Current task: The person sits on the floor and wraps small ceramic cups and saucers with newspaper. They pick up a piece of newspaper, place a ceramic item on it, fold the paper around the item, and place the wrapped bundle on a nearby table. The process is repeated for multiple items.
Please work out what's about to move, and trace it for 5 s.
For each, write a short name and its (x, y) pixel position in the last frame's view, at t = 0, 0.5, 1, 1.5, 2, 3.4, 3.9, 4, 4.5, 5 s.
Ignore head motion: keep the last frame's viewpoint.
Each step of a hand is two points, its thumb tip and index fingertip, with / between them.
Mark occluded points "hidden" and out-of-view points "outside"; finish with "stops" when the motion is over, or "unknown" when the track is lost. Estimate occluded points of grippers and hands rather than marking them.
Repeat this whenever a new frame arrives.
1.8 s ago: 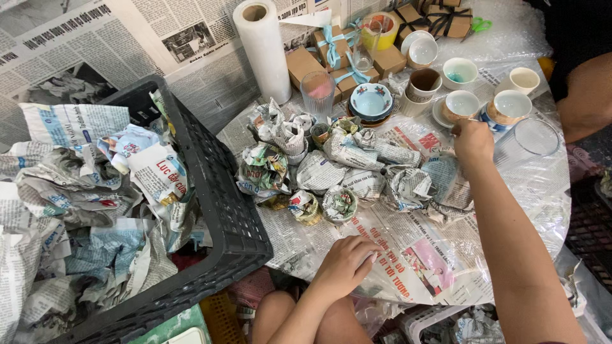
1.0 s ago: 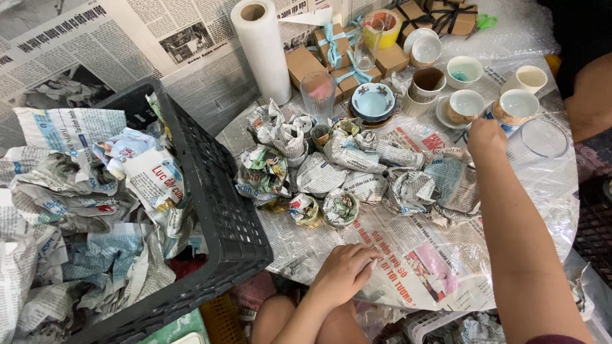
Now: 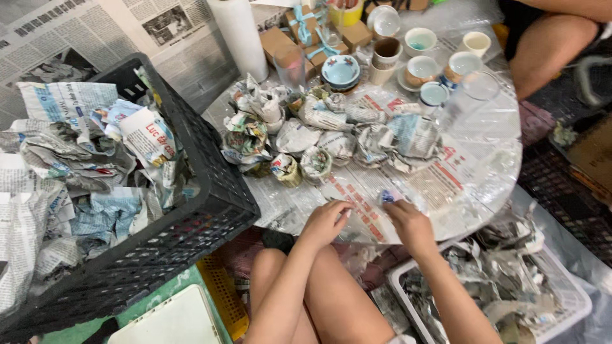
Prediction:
small blue square ceramic dish: (387, 198) (377, 205) stops
crumpled grey newspaper piece: hidden hidden (482, 265) (500, 263) (465, 292) (441, 298) (417, 280) (442, 286) (459, 282) (459, 282)
newspaper sheet with blue headline: hidden hidden hidden hidden hidden (513, 314) (513, 314) (513, 314) (513, 314) (532, 304)
left hand: (348, 214)/(351, 207) (389, 249)/(391, 240) (426, 296)/(424, 289) (409, 300)/(408, 291) (407, 303)/(406, 296) (425, 315)/(415, 277) (403, 293)/(399, 275) (404, 296)/(400, 274) (411, 297)/(404, 276) (412, 305)/(406, 286)
right hand: (393, 217)/(385, 205) (404, 251)/(405, 233) (452, 303)/(455, 292) (499, 282)/(507, 274) (444, 325)/(456, 303) (454, 294)/(452, 284) (434, 293)/(440, 281) (457, 304)/(469, 289) (448, 321)/(452, 316) (524, 302)/(541, 304)

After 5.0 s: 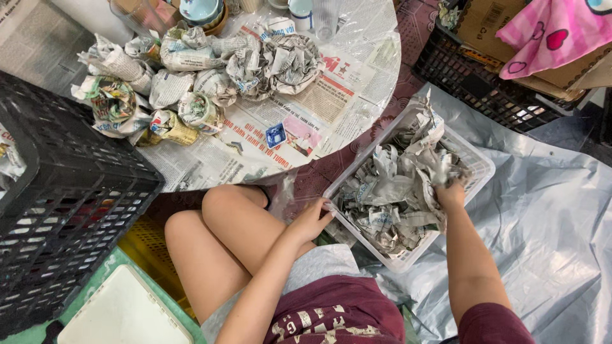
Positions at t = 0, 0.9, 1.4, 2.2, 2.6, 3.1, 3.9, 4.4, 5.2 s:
small blue square ceramic dish: (275, 135) (275, 135) (275, 135) (275, 135) (275, 135) (275, 135) (275, 135) (277, 136) (226, 222)
newspaper sheet with blue headline: (435, 177) (380, 169) (243, 225) (204, 266) (194, 262) (203, 257) (196, 258) (185, 266) (189, 272)
left hand: (333, 214)/(328, 201) (342, 214)/(339, 202) (253, 235)/(235, 212) (205, 270)/(183, 263) (228, 277)/(196, 265) (154, 284)/(157, 278) (247, 243)/(214, 218) (250, 245)/(215, 218) (246, 252)/(215, 236)
right hand: (434, 179)/(448, 176) (410, 189)/(417, 180) (283, 217)/(276, 201) (261, 221)/(252, 220) (256, 221)/(246, 219) (270, 198)/(269, 201) (260, 206)/(262, 199) (273, 153)/(278, 141) (238, 240)/(231, 229)

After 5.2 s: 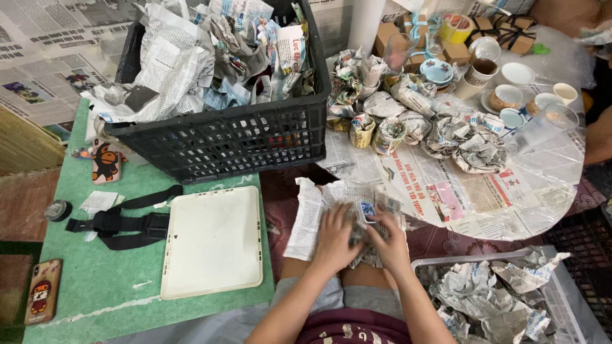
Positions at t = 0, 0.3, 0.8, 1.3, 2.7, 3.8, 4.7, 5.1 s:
small blue square ceramic dish: (367, 211) (362, 217) (338, 219) hidden hidden hidden hidden hidden
newspaper sheet with blue headline: (339, 220) (332, 220) (330, 223) (357, 220) (342, 205) (346, 217) (339, 217) (338, 217)
left hand: (368, 241)/(356, 213) (314, 221)/(290, 201) (300, 218)/(301, 214) (341, 231)/(337, 223) (337, 225)/(331, 218) (337, 225)/(341, 217) (329, 231)/(334, 219) (336, 221)/(328, 199)
right hand: (368, 229)/(370, 218) (362, 233)/(364, 220) (341, 236)/(340, 223) (358, 230)/(384, 209) (350, 224)/(354, 217) (342, 233)/(348, 225) (343, 236)/(342, 221) (344, 229)/(345, 222)

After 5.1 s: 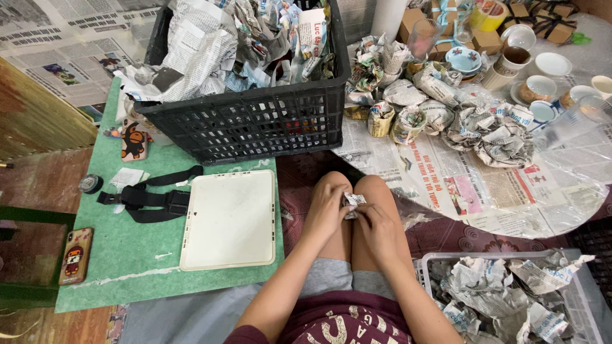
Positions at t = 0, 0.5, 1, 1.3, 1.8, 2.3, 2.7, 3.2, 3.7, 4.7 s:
newspaper sheet with blue headline: (353, 204) (353, 208) (365, 208) (365, 207) (364, 204) (363, 206) (361, 206) (364, 207) (360, 210) (360, 212)
left hand: (351, 208)/(344, 185) (345, 213)/(346, 198) (361, 211)/(360, 188) (363, 214)/(365, 194) (357, 202)/(354, 194) (362, 207)/(363, 191) (359, 202)/(358, 196) (362, 207)/(358, 199) (363, 217)/(367, 200) (358, 216)/(364, 207)
right hand: (359, 216)/(360, 209) (356, 217)/(361, 192) (367, 217)/(376, 198) (369, 217)/(375, 198) (366, 212)/(372, 193) (370, 211)/(372, 200) (370, 218)/(370, 198) (373, 207)/(374, 201) (371, 211)/(371, 207) (364, 210)/(361, 201)

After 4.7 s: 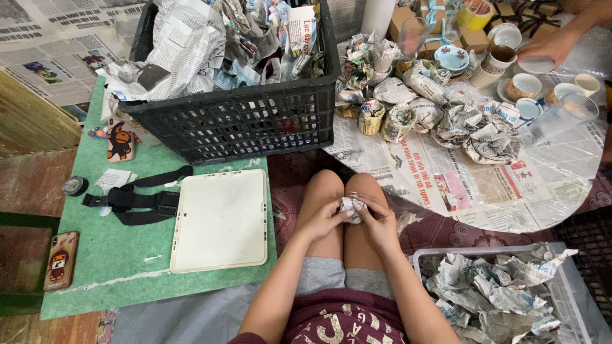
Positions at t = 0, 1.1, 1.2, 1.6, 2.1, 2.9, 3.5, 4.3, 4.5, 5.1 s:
newspaper sheet with blue headline: (352, 209) (348, 210) (349, 209) (351, 192) (361, 166) (399, 115) stops
small white round saucer: (535, 64) (535, 64) (535, 64) (535, 64) (535, 64) (535, 64) (535, 64) (483, 80) (481, 79) (449, 132)
left hand: (350, 214)/(356, 204) (343, 202)/(346, 201) (345, 203)/(347, 203) (351, 191)/(354, 183) (362, 159)/(366, 155) (375, 138)/(363, 127) (383, 144)/(376, 127) (403, 120)/(402, 115) (403, 118)/(402, 116) (389, 124)/(387, 117)
right hand: (356, 207)/(353, 199) (356, 210)/(356, 190) (357, 209)/(355, 192) (357, 197)/(368, 174) (364, 183)/(372, 147) (391, 120)/(408, 99) (401, 120)/(411, 104) (471, 103)/(475, 100) (478, 99)/(474, 103) (456, 154)/(459, 143)

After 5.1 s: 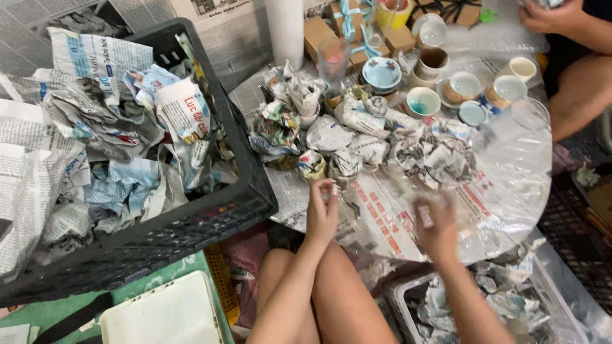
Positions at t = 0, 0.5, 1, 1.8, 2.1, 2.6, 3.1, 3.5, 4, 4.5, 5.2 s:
small white round saucer: (405, 187) (376, 217) stops
small newspaper piece with green edge: hidden hidden hidden hidden hidden hidden (453, 316) (469, 314) (425, 313) (363, 313) (331, 301)
left hand: (336, 190)/(331, 181) (364, 227)/(366, 218) (422, 265)/(428, 249) (420, 316)/(422, 307) (421, 316)/(422, 308) (430, 320)/(423, 309) (431, 338)/(422, 324) (438, 333)/(435, 324) (403, 323)/(405, 305) (341, 337)/(320, 313) (300, 320)/(312, 318)
right hand: (419, 210)/(419, 199) (389, 249)/(386, 234) (464, 285)/(481, 276) (476, 331)/(492, 326) (446, 329)/(438, 314) (438, 321)/(427, 305) (449, 318)/(448, 311) (484, 325)/(486, 318) (428, 331)/(440, 306) (380, 316)/(378, 313) (374, 315)/(374, 295)

